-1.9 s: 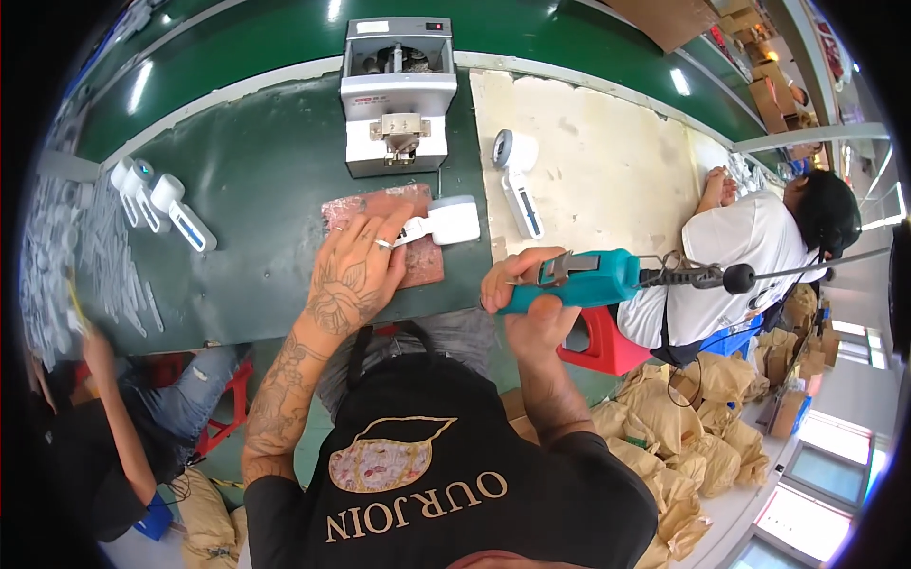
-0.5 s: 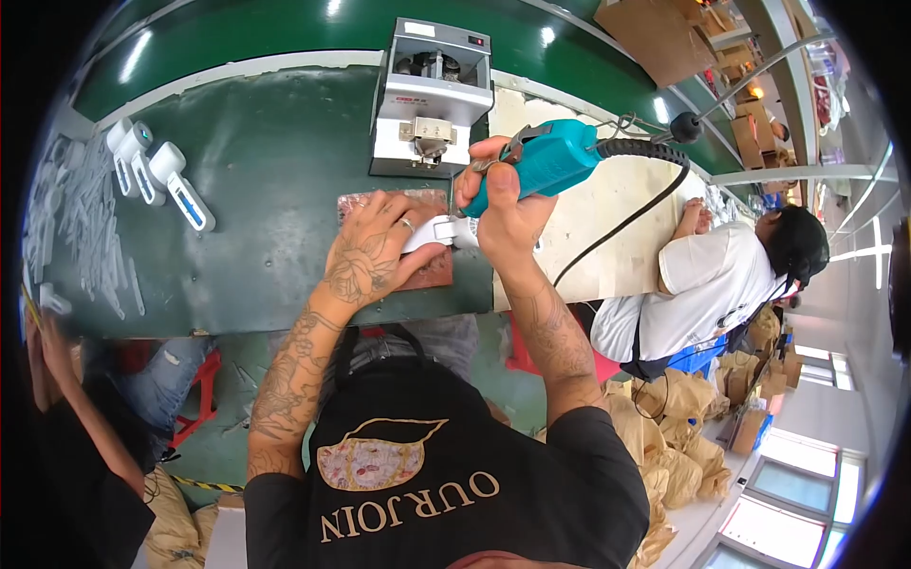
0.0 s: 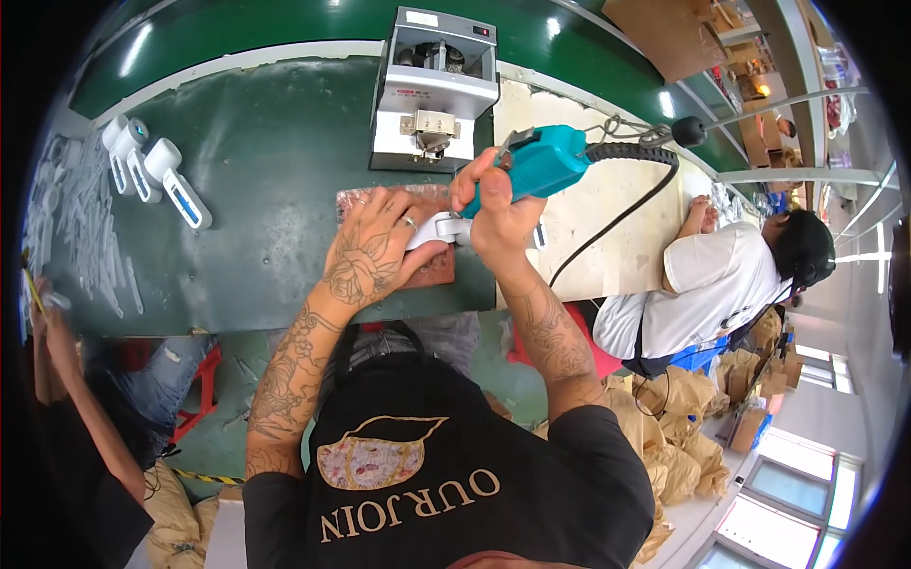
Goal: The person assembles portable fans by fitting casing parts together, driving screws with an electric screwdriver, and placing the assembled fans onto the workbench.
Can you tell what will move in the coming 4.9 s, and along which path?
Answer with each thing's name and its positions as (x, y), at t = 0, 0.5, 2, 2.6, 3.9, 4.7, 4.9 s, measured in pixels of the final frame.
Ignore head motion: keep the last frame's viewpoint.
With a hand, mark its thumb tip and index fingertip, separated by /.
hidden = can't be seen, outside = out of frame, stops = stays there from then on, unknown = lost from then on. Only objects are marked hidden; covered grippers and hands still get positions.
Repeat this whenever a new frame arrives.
teal electric screwdriver: (534, 166) (541, 137) (539, 201) (624, 307) (571, 268) (542, 201) (545, 196)
white portable fan: (444, 229) (443, 230) (443, 229) (326, 205) (134, 162) stops
white portable fan: (538, 230) (538, 230) (538, 230) (538, 230) (458, 236) (434, 245) (435, 245)
left hand: (438, 245)/(434, 208) (437, 244)/(432, 206) (434, 241)/(438, 203) (315, 241)/(303, 209) (434, 239)/(427, 220) stops
right hand: (486, 171)/(474, 167) (494, 131)/(474, 120) (487, 208)/(483, 202) (635, 326)/(579, 281) (557, 286)/(518, 246) (507, 227)/(468, 169) (510, 219)/(477, 168)

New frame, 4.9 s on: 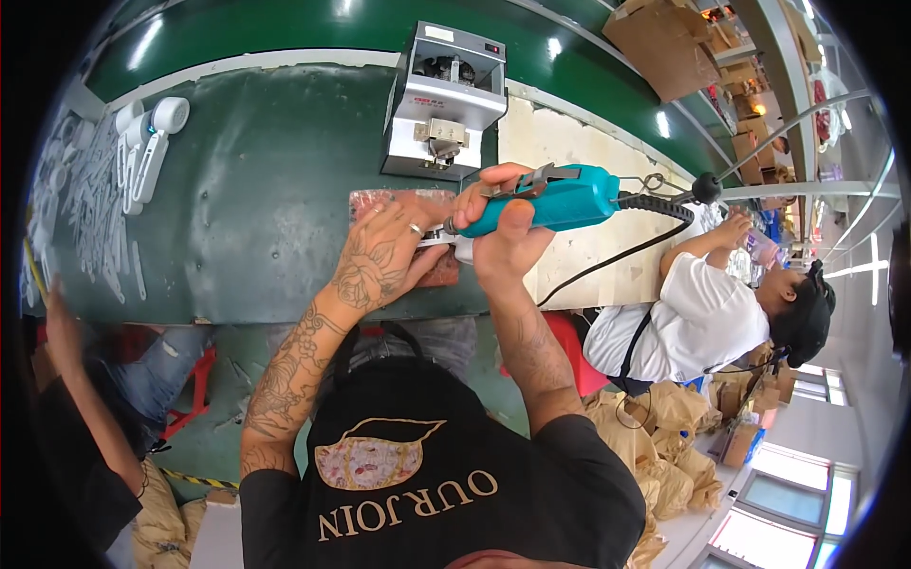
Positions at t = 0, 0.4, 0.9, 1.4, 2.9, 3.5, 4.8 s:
teal electric screwdriver: (549, 201) (544, 196) (545, 193) (549, 193) (539, 164) (545, 136) (548, 192)
left hand: (438, 247)/(435, 220) (439, 250)/(425, 236) (439, 256)/(424, 239) (440, 249)/(438, 224) (443, 242)/(440, 207) (436, 250)/(443, 205) (426, 232)/(444, 205)
right hand: (520, 218)/(487, 175) (511, 211)/(477, 169) (511, 211)/(476, 172) (516, 211)/(478, 162) (499, 161)/(484, 159) (500, 125)/(482, 126) (506, 191)/(492, 178)

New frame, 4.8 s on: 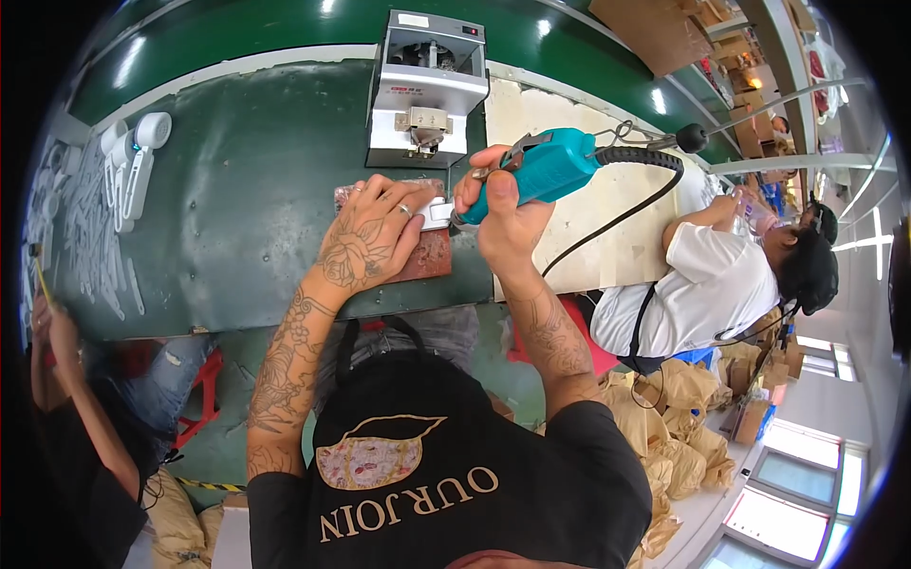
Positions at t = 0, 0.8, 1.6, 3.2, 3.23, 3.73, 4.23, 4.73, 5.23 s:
teal electric screwdriver: (535, 171) (564, 189) (547, 131) (532, 115) (529, 115) (534, 129) (529, 134) stops
white portable fan: (438, 215) (454, 237) (147, 187) stops
left hand: (415, 221)/(432, 192) (421, 248)/(437, 220) (249, 176)/(229, 154) (254, 163)/(239, 143) (254, 168)/(239, 147) (255, 180)/(241, 158) stops
right hand: (490, 173)/(476, 160) (552, 181)/(515, 170) (517, 124)/(513, 113) (497, 113)/(504, 92) (494, 115)/(506, 92) (505, 125)/(515, 96) (495, 130)/(519, 98) (512, 134)/(522, 101) (503, 137)/(513, 102)

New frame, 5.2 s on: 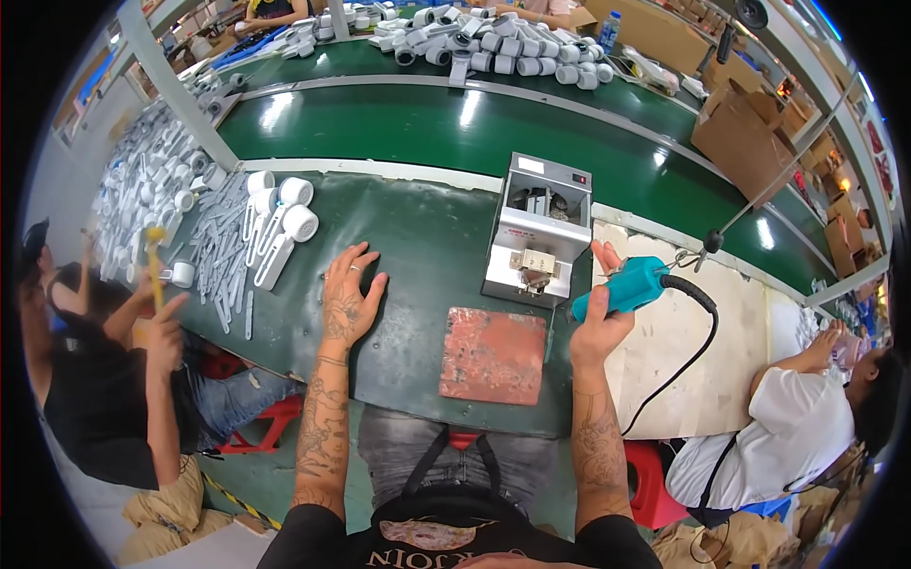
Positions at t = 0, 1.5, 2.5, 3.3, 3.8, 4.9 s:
right hand: (598, 287)/(612, 252) (599, 285)/(633, 252) (596, 290)/(605, 255) (594, 288)/(601, 258) (594, 284)/(611, 254) (596, 283)/(610, 249)

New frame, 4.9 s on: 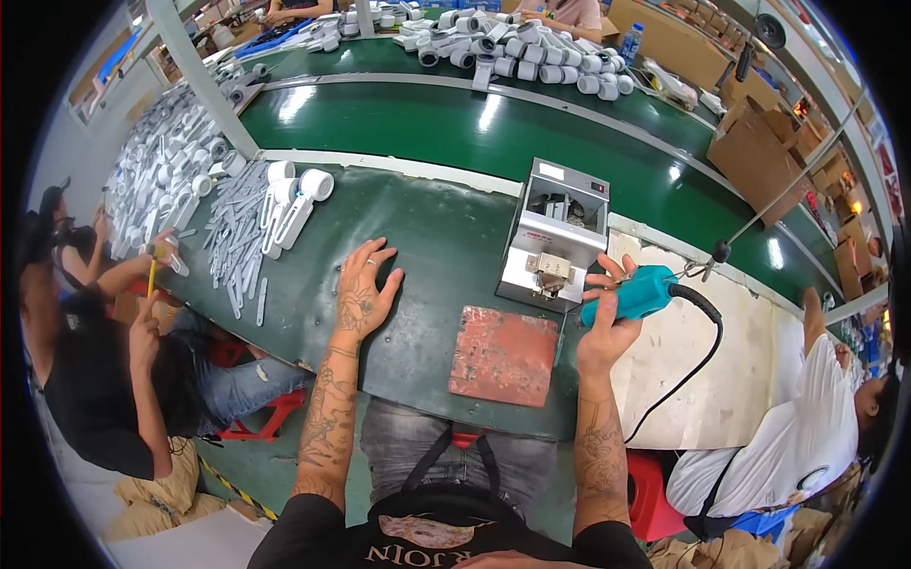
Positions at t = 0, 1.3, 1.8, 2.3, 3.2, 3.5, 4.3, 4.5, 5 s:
right hand: (610, 290)/(625, 258) (616, 294)/(619, 272) (616, 294)/(611, 285) (608, 292)/(609, 286) (607, 292)/(604, 287) stops

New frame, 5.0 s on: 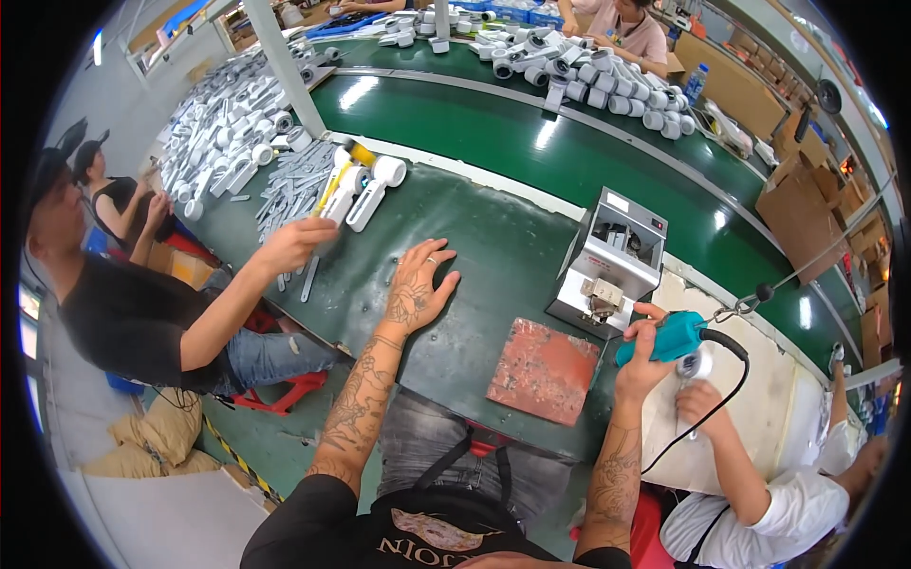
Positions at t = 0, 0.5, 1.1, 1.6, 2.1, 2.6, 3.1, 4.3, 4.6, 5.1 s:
teal electric screwdriver: (666, 339) (667, 338) (665, 334) (667, 336) (656, 330) (656, 334) (677, 480) (691, 318) (660, 278) (678, 326)
white portable fan: (693, 373) (693, 373) (693, 373) (693, 373) (693, 373) (693, 373) (681, 386) (591, 372) (584, 378) (589, 373)
left hand: (455, 275)/(451, 255) (455, 275)/(451, 255) (457, 274)/(452, 256) (457, 276)/(452, 257) (444, 276)/(441, 255) (466, 254)/(469, 234) (680, 424)/(688, 399) (580, 370)/(580, 352) (576, 387)/(578, 360) (578, 384)/(576, 355)
right hand: (644, 320)/(647, 316) (642, 320)/(651, 315) (644, 318)/(644, 315) (643, 318)/(643, 313) (627, 314)/(633, 311) (625, 326)/(643, 315) (654, 461)/(673, 454) (673, 312)/(647, 290) (637, 262)/(626, 263) (653, 315)/(635, 305)

